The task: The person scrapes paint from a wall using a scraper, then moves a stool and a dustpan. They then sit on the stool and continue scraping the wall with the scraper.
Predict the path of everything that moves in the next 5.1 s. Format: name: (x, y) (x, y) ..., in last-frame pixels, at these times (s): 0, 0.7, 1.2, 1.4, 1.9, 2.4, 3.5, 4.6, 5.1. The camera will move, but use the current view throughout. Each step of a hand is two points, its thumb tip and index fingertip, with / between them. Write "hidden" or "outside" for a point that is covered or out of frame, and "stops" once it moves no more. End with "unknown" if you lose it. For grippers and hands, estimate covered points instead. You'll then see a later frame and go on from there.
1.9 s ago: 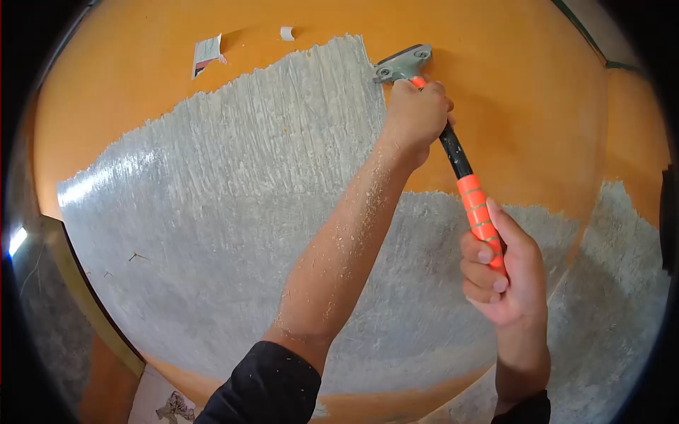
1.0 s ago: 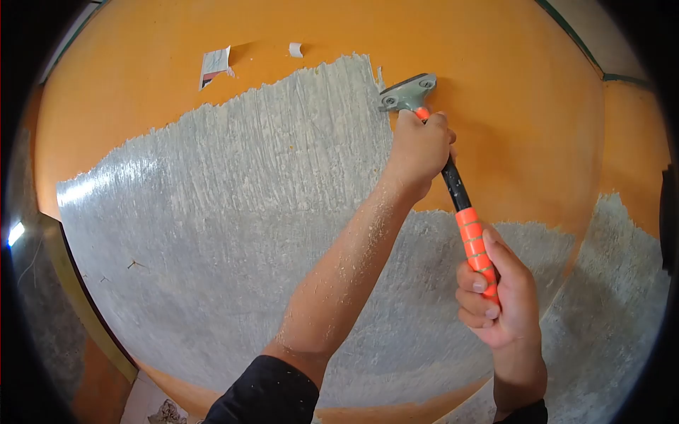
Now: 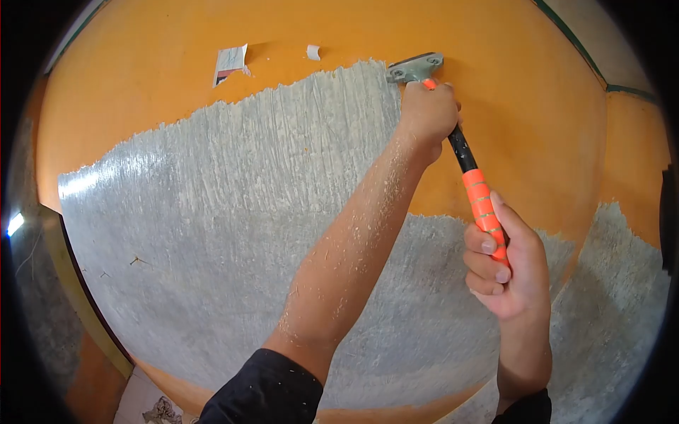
paint scraper with orange and black handle: (464, 152) (450, 154) (434, 259) (443, 239) (437, 251) (363, 366) (331, 418) outside outside
left hand: (449, 88)/(449, 96) (447, 90)/(447, 99) (445, 199)/(438, 200) (450, 170)/(441, 173) (444, 189)/(439, 195) (371, 340)/(367, 333) (332, 401)/(330, 400) outside outside
right hand: (500, 197)/(477, 196) (482, 200)/(464, 206) (456, 312)/(435, 297) (468, 290)/(446, 274) (457, 305)/(440, 291) (376, 398)/(364, 397) outside outside outside

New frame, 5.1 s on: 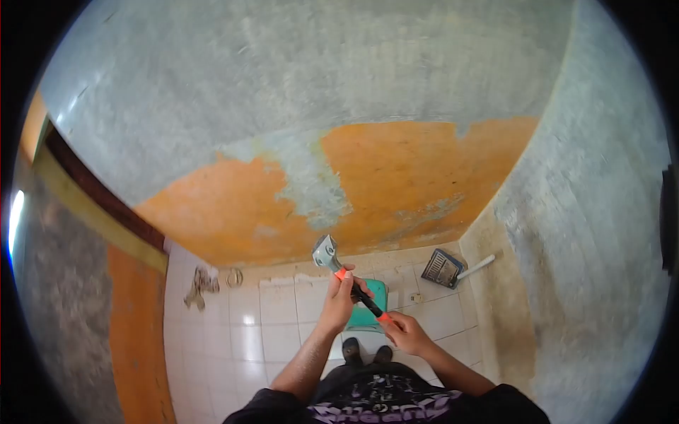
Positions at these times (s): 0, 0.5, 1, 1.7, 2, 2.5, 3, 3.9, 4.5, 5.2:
paint scraper with orange and black handle: (359, 293) (418, 273) (509, 236) (496, 169) (488, 157) (481, 158) (476, 160) stops
left hand: (346, 273)/(354, 269) (405, 250)/(416, 252) (496, 207)/(506, 210) (482, 140)/(490, 146) (475, 129)/(482, 136) (473, 130)/(477, 139) (470, 134)/(474, 143) (470, 139)/(471, 147) (472, 132)/(473, 140) (472, 133)/(474, 140)
right hand: (382, 326)/(380, 326) (437, 307)/(429, 305) (519, 264)/(513, 266) (508, 192)/(502, 198) (499, 177)/(495, 184) (489, 177)/(487, 186) (483, 179)/(481, 190) (478, 183)/(475, 198) stops

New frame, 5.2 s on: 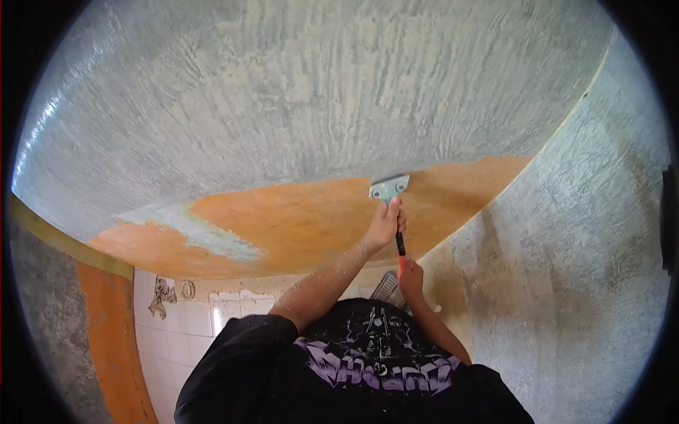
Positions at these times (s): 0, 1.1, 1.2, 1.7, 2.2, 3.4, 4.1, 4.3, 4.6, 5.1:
paint scraper with orange and black handle: (399, 233) (398, 234) (397, 233) (396, 233) (391, 244) (384, 382) (276, 393) (272, 391) (278, 380) (288, 352)
left hand: (396, 194)/(401, 202) (392, 197)/(398, 207) (392, 196)/(398, 205) (393, 199)/(399, 208) (390, 209)/(395, 218) (375, 368)/(382, 368) (255, 378)/(268, 380) (253, 373)/(264, 376) (264, 363)/(272, 367) (259, 353)/(260, 354)
right hand: (406, 256)/(400, 271) (407, 258)/(400, 272) (406, 258)/(399, 272) (406, 258)/(398, 275) (404, 268)/(395, 286) (393, 391)/(393, 396) (293, 414)/(305, 413) (282, 410)/(295, 411) (285, 398)/(297, 399) (291, 369)/(298, 370)

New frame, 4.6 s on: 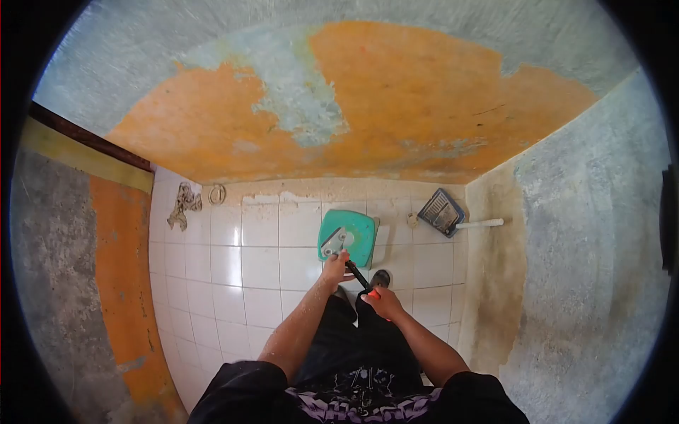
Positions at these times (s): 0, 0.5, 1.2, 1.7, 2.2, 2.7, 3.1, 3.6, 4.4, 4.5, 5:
paint scraper with orange and black handle: (355, 272) (352, 248) (354, 245) (379, 250) (420, 260) (456, 264) (461, 266) (466, 266) (476, 168) (484, 158) (517, 112)
green plastic stool: (347, 237) (347, 237) (347, 237) (373, 242) (413, 253) (452, 258) (458, 262) (468, 257) stops
left hand: (344, 249)/(348, 256) (319, 248)/(317, 252) (332, 236)/(323, 233) (358, 249)/(348, 241) (401, 263)/(390, 256) (443, 267)/(430, 258) (446, 274)/(433, 268) (445, 274)/(434, 268) (476, 133)/(481, 135) (487, 122)/(492, 126) (520, 80)/(523, 86)
right hand: (362, 297)/(374, 300) (355, 269)/(363, 271) (354, 261)/(358, 260) (378, 266)/(381, 267) (421, 277)/(425, 277) (457, 279)/(460, 280) (465, 282)/(468, 283) (469, 286)/(473, 291) (477, 199)/(467, 203) (485, 189)/(473, 190) (522, 143)/(511, 145)

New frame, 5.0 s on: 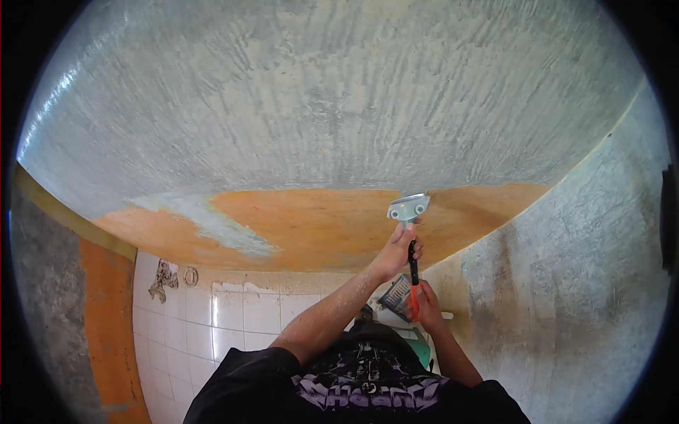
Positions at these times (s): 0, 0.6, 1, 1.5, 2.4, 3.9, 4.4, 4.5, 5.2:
paint scraper with orange and black handle: (413, 258) (421, 248) (420, 246) (419, 246) (419, 247) (426, 246) stops
left hand: (412, 226)/(421, 226) (421, 218)/(429, 219) (415, 212)/(427, 218) (416, 212)/(424, 225) (419, 209)/(427, 222) stops
right hand: (420, 287)/(409, 287) (423, 272)/(420, 281) (422, 272)/(419, 282) (422, 271)/(418, 282) (421, 267)/(417, 279) (435, 277)/(430, 278) (430, 272)/(426, 279) stops

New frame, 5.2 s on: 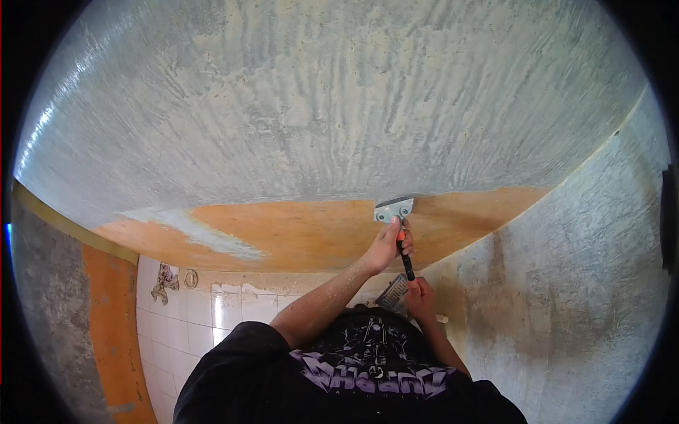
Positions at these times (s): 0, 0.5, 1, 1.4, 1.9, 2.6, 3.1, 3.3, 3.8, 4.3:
right hand: (410, 283)/(407, 290) (409, 281)/(407, 291) (408, 285)/(407, 293) (425, 281)/(425, 287) (427, 280)/(428, 286) (423, 283)/(421, 290) (428, 280)/(428, 282) (430, 280)/(430, 283) (426, 277)/(429, 281) (422, 283)/(422, 288)

